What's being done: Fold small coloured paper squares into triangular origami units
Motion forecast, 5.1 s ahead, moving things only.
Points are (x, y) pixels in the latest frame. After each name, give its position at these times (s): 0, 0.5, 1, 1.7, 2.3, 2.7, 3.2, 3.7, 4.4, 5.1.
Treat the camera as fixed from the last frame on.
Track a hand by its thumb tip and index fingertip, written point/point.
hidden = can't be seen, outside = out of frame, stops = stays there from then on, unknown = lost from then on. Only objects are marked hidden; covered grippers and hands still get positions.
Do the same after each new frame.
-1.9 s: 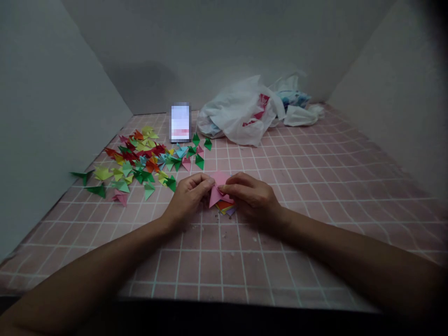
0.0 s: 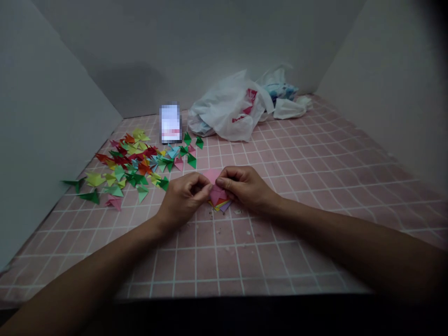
pink folded origami paper: (217, 193) (214, 188) (215, 189) (213, 187) (214, 193) (213, 194) (213, 195) (217, 193) (216, 188) (212, 185)
right hand: (215, 182)/(222, 189) (220, 166)/(222, 181) (214, 178)/(220, 190) (218, 179)/(219, 183) (216, 189)/(218, 194) (218, 190)/(220, 195) (215, 190)/(219, 196) (219, 178)/(224, 188) (212, 185)/(219, 196) (214, 182)/(214, 193)

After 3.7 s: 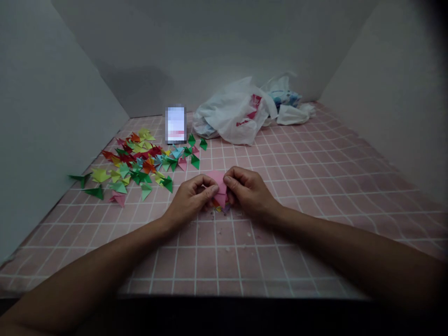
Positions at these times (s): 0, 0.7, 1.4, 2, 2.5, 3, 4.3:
pink folded origami paper: (220, 193) (219, 189) (216, 185) (217, 181) (216, 185) (216, 184) (210, 179)
left hand: (220, 188)/(216, 190) (217, 182)/(212, 187) (218, 180)/(210, 193) (214, 180)/(207, 189) (218, 181)/(210, 193) (216, 179)/(209, 190) (207, 186)/(208, 192)
right hand: (222, 179)/(227, 189) (215, 185)/(222, 197) (218, 182)/(217, 193) (210, 194)/(219, 205) (217, 183)/(219, 196) (216, 184)/(217, 193) (215, 185)/(217, 192)

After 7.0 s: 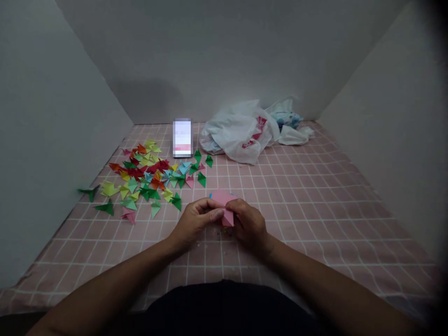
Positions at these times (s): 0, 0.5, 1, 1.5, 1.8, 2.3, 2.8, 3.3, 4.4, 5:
pink folded origami paper: (227, 216) (228, 216) (223, 208) (225, 210) (227, 213) (226, 212) (226, 209) (225, 205) stops
right hand: (228, 212)/(223, 212) (224, 215)/(221, 207) (227, 204)/(226, 202) (226, 207)/(229, 206) (225, 208)/(225, 213) (229, 206)/(226, 214) (228, 202)/(229, 210) (227, 202)/(231, 197) (224, 211)/(217, 209) (224, 209)/(221, 207)

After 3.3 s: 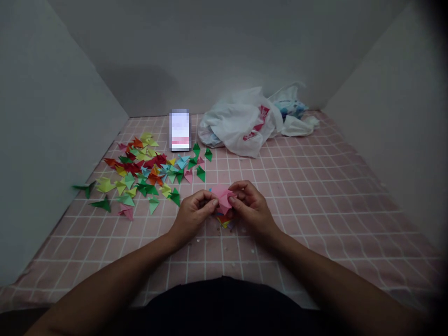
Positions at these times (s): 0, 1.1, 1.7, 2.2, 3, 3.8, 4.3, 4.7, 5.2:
right hand: (226, 197)/(230, 192) (223, 207)/(216, 205) (223, 205)/(221, 203) (225, 203)/(225, 204) (233, 198)/(232, 205) (231, 200)/(232, 204) (231, 201)/(232, 203) (230, 202)/(230, 208) (228, 204)/(229, 208)

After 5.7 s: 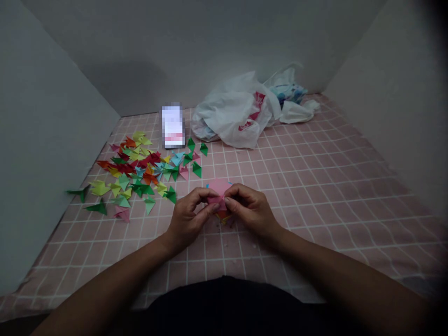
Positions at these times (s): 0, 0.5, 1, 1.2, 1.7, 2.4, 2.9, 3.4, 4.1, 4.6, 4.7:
left hand: (219, 204)/(218, 198) (218, 203)/(219, 199) (216, 202)/(218, 198) (216, 202)/(216, 197) (216, 202)/(216, 197) (218, 203)/(214, 193) (218, 199)/(216, 206) stops
right hand: (223, 200)/(225, 204) (224, 198)/(225, 205) (224, 198)/(224, 204) (223, 197)/(224, 203) (226, 195)/(224, 204) (223, 198)/(225, 204) (227, 190)/(231, 198) (218, 203)/(225, 208) (222, 198)/(227, 204) (217, 204)/(224, 208) (217, 206)/(224, 209)

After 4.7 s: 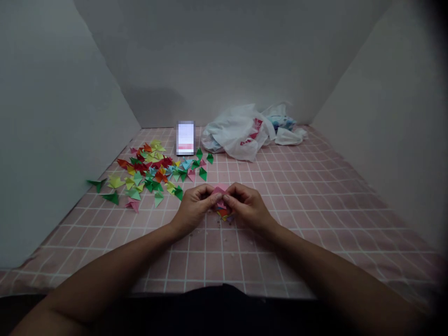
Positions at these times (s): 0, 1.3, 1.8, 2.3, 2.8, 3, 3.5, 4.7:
pink folded origami paper: (219, 196) (223, 197) (222, 201) (223, 199) (222, 200) (222, 200) (222, 200) (224, 204)
right hand: (221, 196)/(226, 202) (226, 192)/(225, 200) (226, 195)/(227, 199) (229, 192)/(230, 200) (229, 194)/(230, 202) stops

